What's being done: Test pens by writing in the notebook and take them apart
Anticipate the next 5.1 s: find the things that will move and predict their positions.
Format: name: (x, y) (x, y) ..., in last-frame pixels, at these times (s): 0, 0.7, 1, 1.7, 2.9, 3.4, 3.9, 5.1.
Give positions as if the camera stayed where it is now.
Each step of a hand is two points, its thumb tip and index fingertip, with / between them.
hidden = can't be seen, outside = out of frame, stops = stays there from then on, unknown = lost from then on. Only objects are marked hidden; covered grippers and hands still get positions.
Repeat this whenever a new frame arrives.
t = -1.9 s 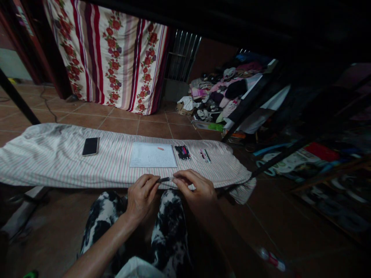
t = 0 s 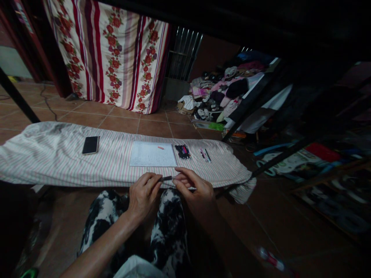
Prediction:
black pen: (168, 178) (173, 172) (179, 165) (171, 170) (172, 192) (177, 206) (174, 186) (160, 190)
left hand: (159, 182)/(162, 177) (156, 182)/(157, 169) (147, 185)/(151, 179) (153, 184)/(151, 177) (166, 194)/(169, 182) (170, 200)/(172, 187) (162, 194)/(170, 189) (161, 186)/(163, 190)
right hand: (175, 180)/(174, 171) (178, 171)/(178, 170) (189, 160)/(189, 160) (179, 165)/(180, 165) (177, 190)/(167, 188) (177, 209)/(167, 203) (184, 204)/(178, 199) (179, 206)/(173, 205)

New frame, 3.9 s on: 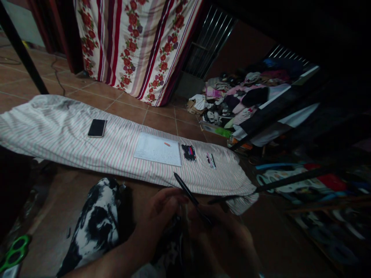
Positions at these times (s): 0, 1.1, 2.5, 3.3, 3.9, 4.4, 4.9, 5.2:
black pen: (190, 195) (170, 193) (170, 205) (169, 207) (167, 200) (167, 201) (166, 204) (169, 205)
left hand: (176, 201)/(183, 195) (174, 191)/(174, 195) (174, 206)/(176, 206) (174, 210)/(177, 210) (172, 199)/(173, 201) (171, 200)/(172, 201) (172, 204)/(173, 208) (173, 207)/(174, 208)
right hand: (202, 219)/(194, 211) (189, 215)/(181, 212) unknown

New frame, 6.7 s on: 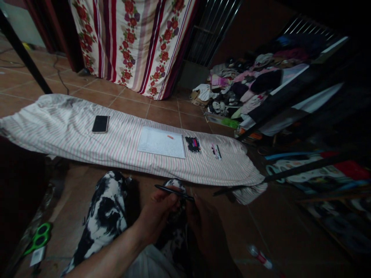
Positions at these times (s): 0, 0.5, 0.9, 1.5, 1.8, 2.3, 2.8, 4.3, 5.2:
black pen: (174, 192) (180, 206) (175, 218) (178, 204) (176, 200) (173, 199) (171, 188) (176, 176) (176, 172)
left hand: (178, 196)/(180, 191) (157, 218)/(187, 202) (171, 209)/(185, 211) (177, 210)/(179, 209) (172, 201)/(175, 203) (172, 200)/(171, 205) (175, 188)/(173, 189) (185, 183)/(177, 176) (183, 180)/(173, 174)
right hand: (189, 209)/(187, 197) (197, 207)/(194, 216) (192, 199)/(195, 223) (185, 195)/(189, 219) (183, 193)/(187, 219) (183, 191)/(178, 214) (180, 178)/(184, 181) (189, 168)/(182, 167) (185, 169)/(179, 167)

